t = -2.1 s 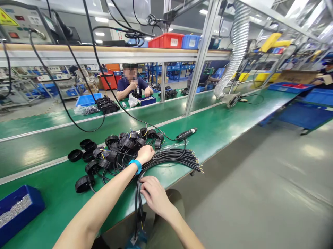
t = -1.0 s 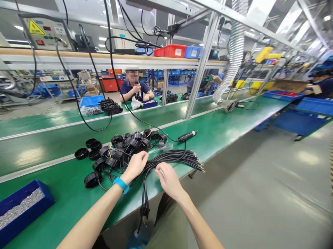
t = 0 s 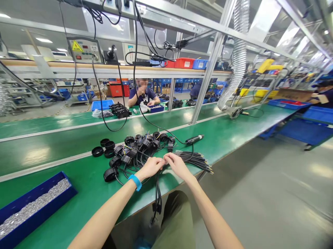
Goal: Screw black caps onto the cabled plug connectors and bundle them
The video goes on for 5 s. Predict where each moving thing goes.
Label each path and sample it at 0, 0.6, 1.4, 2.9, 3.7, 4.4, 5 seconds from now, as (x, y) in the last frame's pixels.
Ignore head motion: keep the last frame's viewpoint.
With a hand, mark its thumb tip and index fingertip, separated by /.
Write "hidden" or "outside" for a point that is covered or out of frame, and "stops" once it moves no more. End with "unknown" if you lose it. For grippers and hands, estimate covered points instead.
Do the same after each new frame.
bundle of black cables with capped connectors: (156, 159) (155, 159) (150, 162) (150, 163) (153, 162) (154, 158) (154, 158)
clear plastic tie strip: (165, 165) (172, 159) (167, 160) (167, 163) (167, 163) (166, 162) (165, 167)
left hand: (165, 162)/(163, 171) (164, 175)/(167, 175) (165, 177)/(169, 175) (166, 177)/(169, 178) (165, 173)/(168, 173) (164, 163)/(166, 170) (159, 155)/(160, 159)
right hand: (166, 156)/(164, 159) (146, 160)/(149, 159) (135, 160)/(139, 160) (169, 133)/(172, 132) (181, 150)/(183, 148) (169, 166)/(166, 165) (172, 176)/(171, 183)

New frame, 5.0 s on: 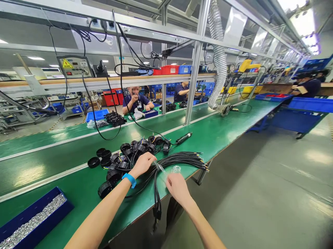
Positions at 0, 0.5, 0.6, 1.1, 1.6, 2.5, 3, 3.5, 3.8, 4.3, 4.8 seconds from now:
clear plastic tie strip: (161, 169) (160, 178) (161, 179) (158, 179) (156, 158) (156, 165) (157, 165) (158, 161) (157, 162) (159, 167) (158, 166)
left hand: (155, 158)/(157, 163) (156, 155)/(156, 160) (155, 155)/(155, 159) (159, 153)/(157, 158) (157, 145)/(156, 150) (164, 154)/(160, 162) (160, 153)/(160, 158) (162, 159)/(161, 155) (159, 160)/(161, 159) (161, 170)/(162, 173) (160, 163)/(159, 173)
right hand: (169, 178)/(169, 185) (167, 199)/(164, 203) (170, 201)/(166, 204) (161, 201)/(160, 205) (159, 171)/(159, 172) (156, 154)/(159, 154) (159, 178)/(158, 176) (157, 161)/(157, 166) (162, 161)/(158, 163) (157, 163)/(155, 162) (161, 164)/(160, 166)

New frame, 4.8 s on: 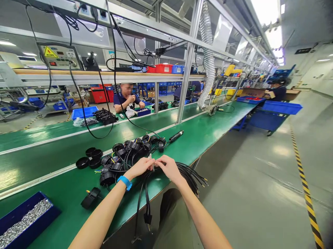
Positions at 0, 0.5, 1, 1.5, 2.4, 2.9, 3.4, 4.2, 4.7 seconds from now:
left hand: (155, 160)/(153, 170) (155, 164)/(156, 168) (156, 163)/(156, 164) (152, 162)/(152, 164) (150, 163)/(154, 164) (149, 165)/(153, 162) (145, 162)/(146, 166) (153, 155)/(150, 162) (155, 165)/(156, 168)
right hand: (155, 161)/(154, 163) (152, 176)/(151, 178) (157, 161)/(153, 159) (154, 162)/(153, 164) (169, 163)/(164, 158) (159, 164)/(157, 166) (164, 178)/(161, 177) (163, 181)/(161, 183) (153, 152)/(151, 149)

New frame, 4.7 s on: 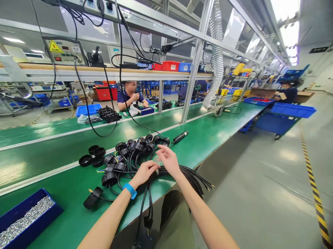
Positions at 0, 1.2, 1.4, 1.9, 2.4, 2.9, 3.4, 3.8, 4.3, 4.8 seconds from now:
bundle of black cables with capped connectors: (150, 168) (150, 170) (151, 170) (152, 169) (152, 171) (152, 172) (155, 168) (154, 165) (154, 162) (152, 162)
clear plastic tie strip: (157, 163) (158, 166) (157, 169) (157, 166) (157, 169) (157, 170) (155, 160) stops
left hand: (159, 166)/(160, 170) (156, 168)/(159, 163) (156, 167)/(160, 167) (157, 171)/(155, 172) (155, 169)/(154, 170) (151, 177)/(151, 177) (154, 199)/(150, 187) (134, 197)/(135, 186) (118, 171)/(119, 164) (110, 169)/(118, 158)
right hand: (158, 153)/(155, 150) (158, 164)/(158, 168) (158, 165)/(158, 168) (156, 165)/(157, 168) (158, 165)/(159, 168) (165, 164)/(167, 162) (172, 165)/(174, 157) (170, 159)/(170, 151) (138, 178)/(137, 165) (134, 169)/(134, 161)

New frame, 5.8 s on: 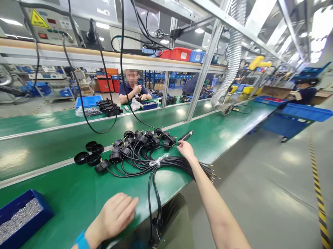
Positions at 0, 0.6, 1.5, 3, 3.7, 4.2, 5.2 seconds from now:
black corded electric screwdriver: (185, 137) (191, 133) (166, 193) (156, 221) (167, 204) (169, 197) (162, 195)
round black cap: (94, 160) (94, 160) (94, 160) (94, 160) (89, 159) (81, 174) (120, 212)
black cable with plug connector: hidden hidden hidden (140, 223) (148, 214) (148, 199) (139, 203)
right hand: (176, 143)/(177, 143) (202, 125)/(198, 127) (176, 162)/(173, 166) (143, 226)/(143, 220) (151, 207)/(154, 203) (152, 197)/(155, 193) (142, 200)/(146, 197)

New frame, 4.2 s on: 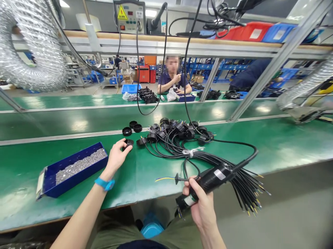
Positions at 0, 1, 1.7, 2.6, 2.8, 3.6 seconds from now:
black corded electric screwdriver: (204, 187) (197, 182) (177, 182) (200, 212) (188, 203) (187, 189)
round black cap: (129, 144) (155, 182) (163, 192) (164, 189) (165, 189) (169, 185)
black cable with plug connector: (185, 180) (176, 179) (172, 187) (170, 178) (171, 177) (177, 176)
left hand: (132, 147)/(130, 151) (151, 178)/(154, 167) (169, 205)/(165, 184) (164, 195)/(166, 192) (162, 196)/(166, 190) (171, 190)/(174, 189)
right hand: (190, 179)/(191, 178) (181, 177)/(182, 177) (169, 184)/(170, 184) (182, 199)/(185, 196) (174, 197)/(177, 189) (175, 186)/(178, 181)

